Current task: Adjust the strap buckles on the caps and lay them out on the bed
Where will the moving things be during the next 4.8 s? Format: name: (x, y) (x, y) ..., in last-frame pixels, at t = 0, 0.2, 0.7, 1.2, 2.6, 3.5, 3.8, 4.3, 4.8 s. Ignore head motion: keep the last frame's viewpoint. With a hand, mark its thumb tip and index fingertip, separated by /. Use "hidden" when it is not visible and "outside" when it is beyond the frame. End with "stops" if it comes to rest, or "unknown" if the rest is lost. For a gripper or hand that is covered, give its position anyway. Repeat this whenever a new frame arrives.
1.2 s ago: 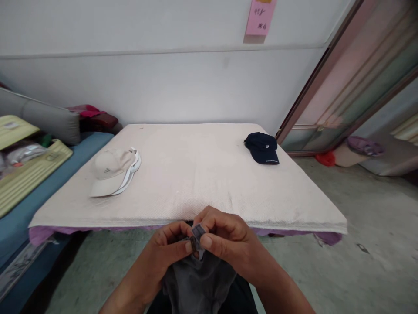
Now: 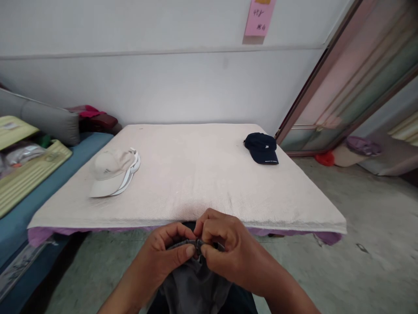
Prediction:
left hand: (198, 246)/(195, 241) (198, 245)/(195, 242) (197, 249)/(193, 242) (196, 244)/(192, 240) (195, 240)/(189, 242) (192, 242)/(188, 244) (195, 240)/(189, 239) (190, 240)/(189, 231) (189, 239)/(186, 245)
right hand: (209, 250)/(221, 255) (209, 249)/(220, 253) (207, 250)/(219, 254) (206, 247)/(218, 251) (199, 240)/(208, 248) (200, 240)/(202, 247) (203, 236)/(203, 245) (200, 232)/(203, 241) (199, 230)/(208, 241)

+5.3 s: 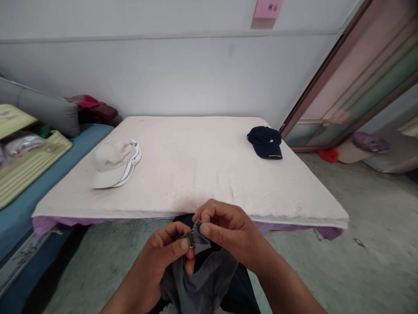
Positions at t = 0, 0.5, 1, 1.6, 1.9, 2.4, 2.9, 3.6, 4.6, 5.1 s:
grey baseball cap: (198, 281) (198, 287) (197, 290) (200, 296) (201, 295) (200, 293) (199, 294) (201, 292) (200, 291) (198, 292)
left hand: (193, 238)/(192, 242) (189, 245)/(190, 251) (185, 249)/(184, 262) (196, 249)/(193, 256) (196, 252)/(190, 259) (196, 251)/(191, 254) (200, 252)/(198, 256) (199, 249)/(195, 254) (200, 251)/(194, 249) (196, 249)/(190, 248)
right hand: (202, 228)/(208, 231) (208, 255)/(197, 243) (202, 252)/(201, 243) (203, 257)/(208, 260) (210, 256)/(215, 253) (201, 252)/(218, 255) (210, 248)/(216, 253) (206, 242)/(213, 247) (202, 243)/(212, 249) (201, 251)/(205, 252)

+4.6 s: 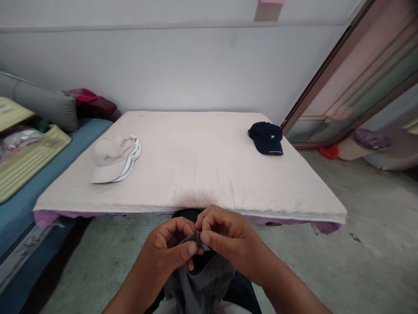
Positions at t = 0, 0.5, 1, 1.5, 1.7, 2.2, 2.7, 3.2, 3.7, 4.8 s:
left hand: (200, 243)/(193, 241) (196, 241)/(190, 241) (201, 236)/(193, 238) (199, 238)/(190, 239) (198, 239)/(196, 237) (195, 236)/(195, 242) (194, 235)/(191, 240) (192, 244)/(188, 244) (193, 242)/(186, 244) (196, 245)/(190, 245)
right hand: (202, 235)/(212, 241) (201, 243)/(204, 243) (204, 237)/(209, 238) (200, 240)/(207, 245) (199, 238)/(207, 243) (198, 237)/(205, 242) (202, 238)/(202, 238) (206, 247)/(198, 242) (205, 245)/(194, 239) (206, 248)/(205, 236)

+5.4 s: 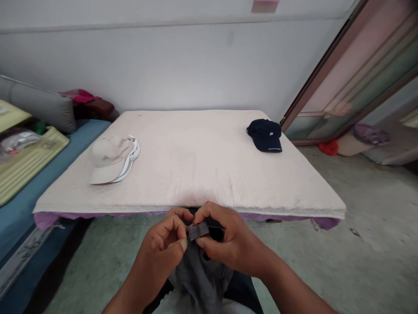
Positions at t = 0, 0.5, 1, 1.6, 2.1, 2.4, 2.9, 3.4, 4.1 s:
grey baseball cap: (201, 276) (197, 276) (194, 278) (193, 277) (196, 275) (195, 273) (195, 277) (201, 266) (180, 279)
left hand: (188, 240)/(182, 244) (193, 234)/(186, 236) (185, 229)/(177, 240) (179, 228)/(178, 230) unknown
right hand: (205, 242)/(200, 231) (201, 243)/(196, 230) (200, 243)/(199, 235) (200, 240)/(198, 228) (207, 228)/(203, 218) (210, 226)/(206, 218) (201, 236)/(200, 240) (210, 213)/(209, 223) (195, 218)/(199, 235)

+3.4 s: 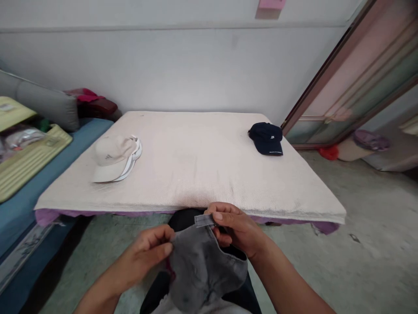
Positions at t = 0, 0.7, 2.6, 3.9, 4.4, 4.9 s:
grey baseball cap: (203, 266) (183, 278) (209, 190) (239, 139) stops
left hand: (175, 245)/(178, 250) (175, 234)/(179, 236) (174, 180)/(178, 184) (182, 179)/(183, 185) (118, 186)/(118, 187) (93, 169)/(96, 168)
right hand: (214, 214)/(213, 223) (200, 217)/(203, 234) (235, 194)/(230, 184) (248, 152)/(250, 153) (235, 170)/(236, 170) (234, 171)/(236, 171)

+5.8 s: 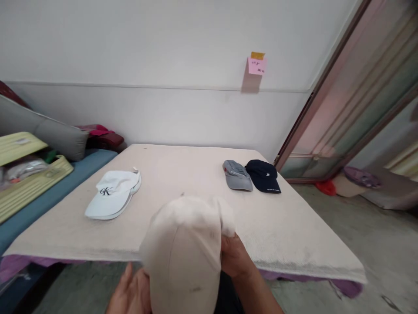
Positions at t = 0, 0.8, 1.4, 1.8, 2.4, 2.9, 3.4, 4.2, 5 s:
beige baseball cap: (185, 255) (184, 296) outside outside outside outside outside stops
right hand: (213, 242)/(202, 229) (214, 240)/(211, 246) (222, 251)/(220, 263) (217, 255)/(221, 267) (202, 267)/(207, 280) (200, 276)/(210, 290) (201, 270)/(209, 283) (201, 274)/(208, 285) (194, 270)/(201, 281)

